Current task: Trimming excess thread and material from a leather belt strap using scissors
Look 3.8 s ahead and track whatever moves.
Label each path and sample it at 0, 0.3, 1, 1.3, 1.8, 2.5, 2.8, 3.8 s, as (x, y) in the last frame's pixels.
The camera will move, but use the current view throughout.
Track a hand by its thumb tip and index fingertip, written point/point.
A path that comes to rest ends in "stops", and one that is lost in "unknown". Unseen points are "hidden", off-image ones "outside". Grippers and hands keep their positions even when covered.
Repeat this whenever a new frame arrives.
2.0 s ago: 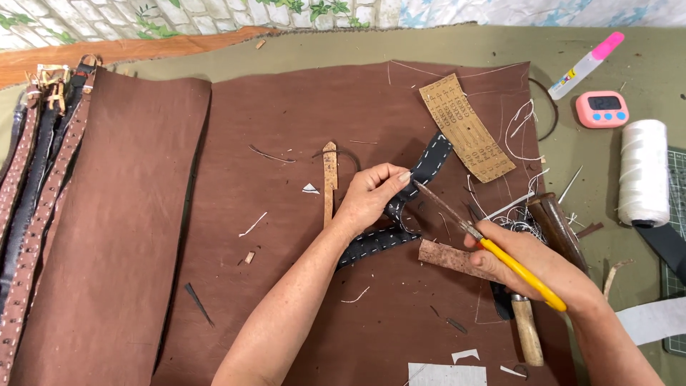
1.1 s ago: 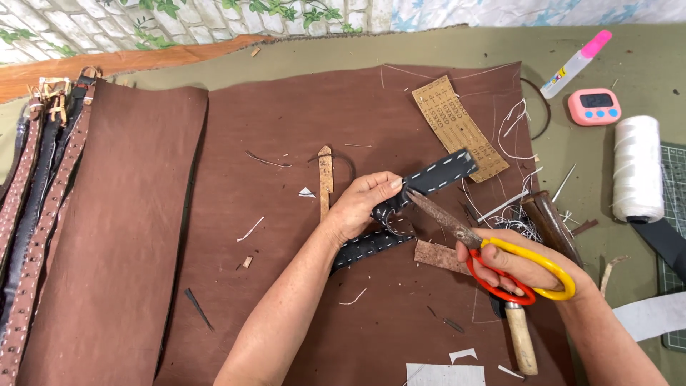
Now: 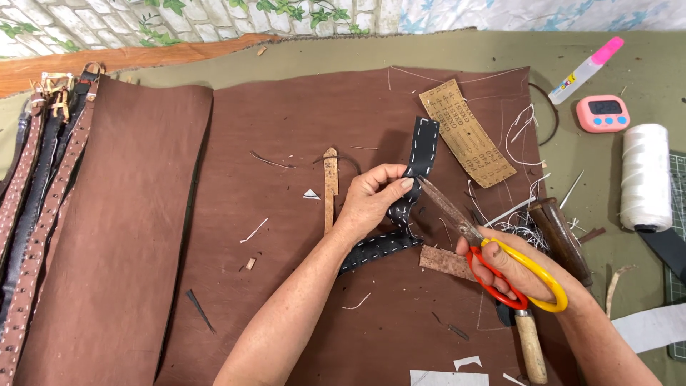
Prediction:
left hand: (410, 182)/(414, 175) (408, 181)/(412, 172) (409, 183)/(412, 172) (408, 182)/(413, 177) (407, 184)/(410, 179) (407, 185)/(411, 181) (407, 181)/(409, 189) (405, 178)/(409, 182)
right hand: (486, 244)/(459, 256) (488, 241)/(457, 257) (484, 242)/(456, 257) (464, 258)/(465, 265) (492, 236)/(449, 271) (495, 231)/(450, 270) (458, 251)/(457, 263) (483, 237)/(457, 271)

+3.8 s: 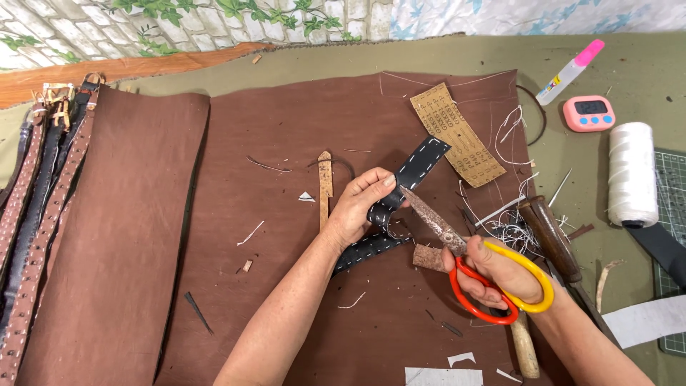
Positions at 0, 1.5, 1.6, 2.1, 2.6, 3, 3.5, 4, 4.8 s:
left hand: (395, 178)/(400, 183) (389, 172)/(390, 186) (392, 172)/(394, 185) (398, 181)/(399, 196) (398, 181)/(396, 198) (393, 178)/(391, 192) (391, 172)/(387, 189) (392, 174)/(390, 188) (397, 176)/(394, 194)
right hand: (474, 235)/(449, 269) (493, 233)/(441, 263) (483, 236)/(443, 264) (446, 267)/(453, 273) (451, 254)/(444, 272) (461, 242)/(451, 272) (502, 247)/(448, 265) (476, 250)/(445, 268) (445, 270)/(461, 270)

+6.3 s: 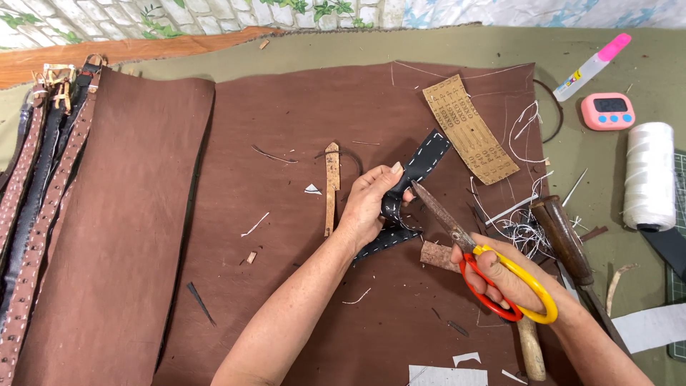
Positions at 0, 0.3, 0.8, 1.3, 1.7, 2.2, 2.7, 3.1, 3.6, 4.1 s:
black leather belt with white stitching: (391, 209) (392, 209) (394, 213) (399, 221) (399, 221) (393, 217) (393, 215) (396, 215) (393, 210) (400, 222)
left hand: (400, 166)/(396, 182) (403, 167)/(398, 184) (404, 168)/(399, 187) (412, 179)/(409, 197) (410, 179)/(410, 198) (406, 176)/(397, 195) (407, 173)/(404, 188) (408, 173)/(396, 191) (402, 168)/(396, 184) (412, 179)/(404, 201)
right hand: (482, 246)/(455, 265) (475, 245)/(454, 261) (466, 264)/(454, 261) (453, 279)/(480, 271) (479, 244)/(450, 272) (459, 252)/(466, 272) (475, 237)/(465, 268) (491, 262)/(467, 282) (497, 248)/(452, 269) (467, 261)/(455, 274)

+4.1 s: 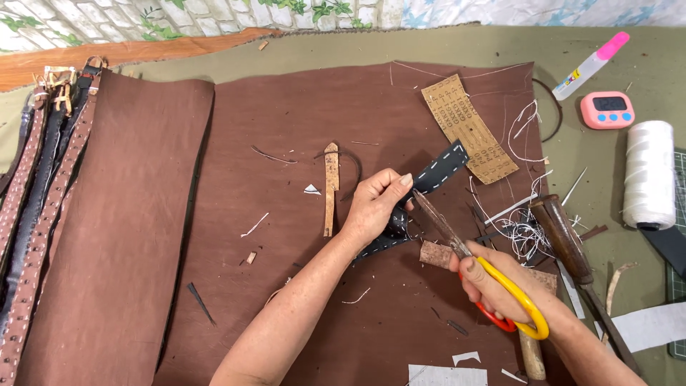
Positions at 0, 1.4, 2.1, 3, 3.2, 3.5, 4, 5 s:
scissors with red and yellow handles: (463, 251) (465, 251) (465, 279) (462, 252) (461, 250) (462, 250) (465, 254) (469, 249)
left hand: (410, 178)/(402, 200) (404, 179)/(409, 188) (399, 168)/(395, 180) (401, 168)/(396, 185) (400, 169)/(395, 186) (399, 168)/(394, 186) (406, 175)/(402, 193) (409, 180)/(407, 195)
right hand: (465, 260)/(454, 273) (482, 255)/(458, 279) (481, 297)/(459, 312) (462, 266)/(449, 267) (468, 265)/(445, 263) (468, 262)/(447, 264) (447, 276)/(469, 270) (451, 267)/(460, 269)

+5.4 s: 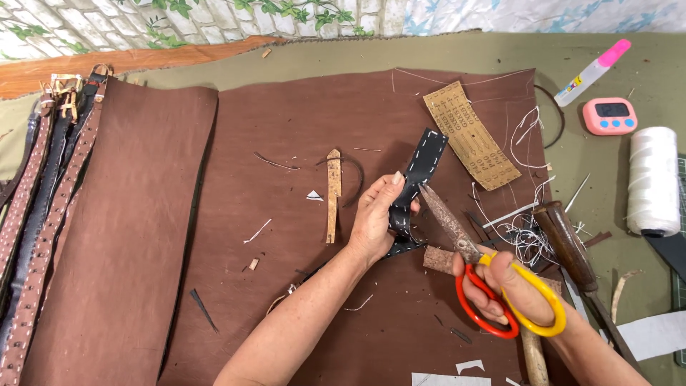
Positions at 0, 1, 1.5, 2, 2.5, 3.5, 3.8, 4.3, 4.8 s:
scissors with red and yellow handles: (471, 252) (469, 256) (468, 256) (471, 253) (470, 254) (543, 214) (545, 234) (595, 239) (638, 211)
black leather belt with white stitching: (400, 227) (404, 231) (404, 230) (402, 229) (404, 230) (387, 257) (392, 276) (430, 298) (432, 261)
left hand: (399, 176)/(407, 187) (404, 183)/(411, 195) (405, 181)/(411, 194) (402, 177)/(404, 190) (406, 178)/(410, 191) (475, 281)/(477, 268) (474, 308)/(477, 300) (414, 335)/(415, 306) (294, 323)/(295, 304)
right hand: (504, 256)/(454, 276) (504, 244)/(460, 289) (497, 245)/(461, 287) (510, 255)/(453, 283) (496, 249)/(456, 281) (501, 239)/(515, 238) (499, 253)/(511, 241) (535, 250)/(550, 248) (588, 206)/(597, 216)

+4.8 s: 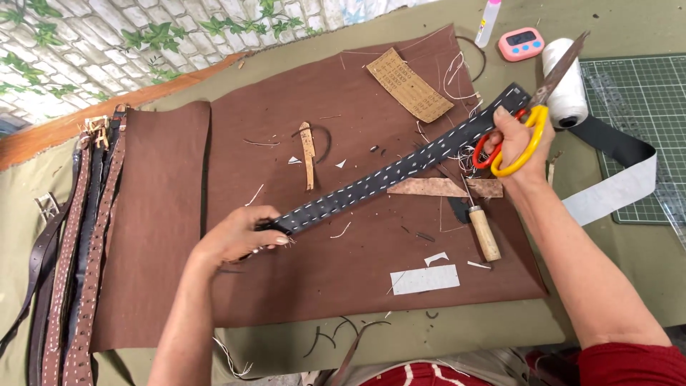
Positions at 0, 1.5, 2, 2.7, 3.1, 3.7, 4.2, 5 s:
scissors with red and yellow handles: (537, 101) (473, 151) (446, 157) (417, 202) (417, 204) (415, 208) (410, 207) (427, 207)
black leather belt with white stitching: (386, 178) (354, 175) (326, 178) (331, 178) (330, 176) (326, 174) stops
left hand: (288, 244)/(287, 233) (425, 171)/(422, 175) (366, 148)/(369, 167) (377, 156)/(381, 160) (370, 157)/(375, 162) (367, 156)/(374, 166) (368, 157)/(376, 167) (362, 155)/(367, 130)
right hand: (500, 108)/(511, 115) (445, 155)/(448, 170) (456, 162)/(427, 167) (435, 192)/(404, 222) (436, 192)/(408, 226) (429, 195)/(406, 232) (418, 202)/(403, 233) (449, 194)/(433, 232)

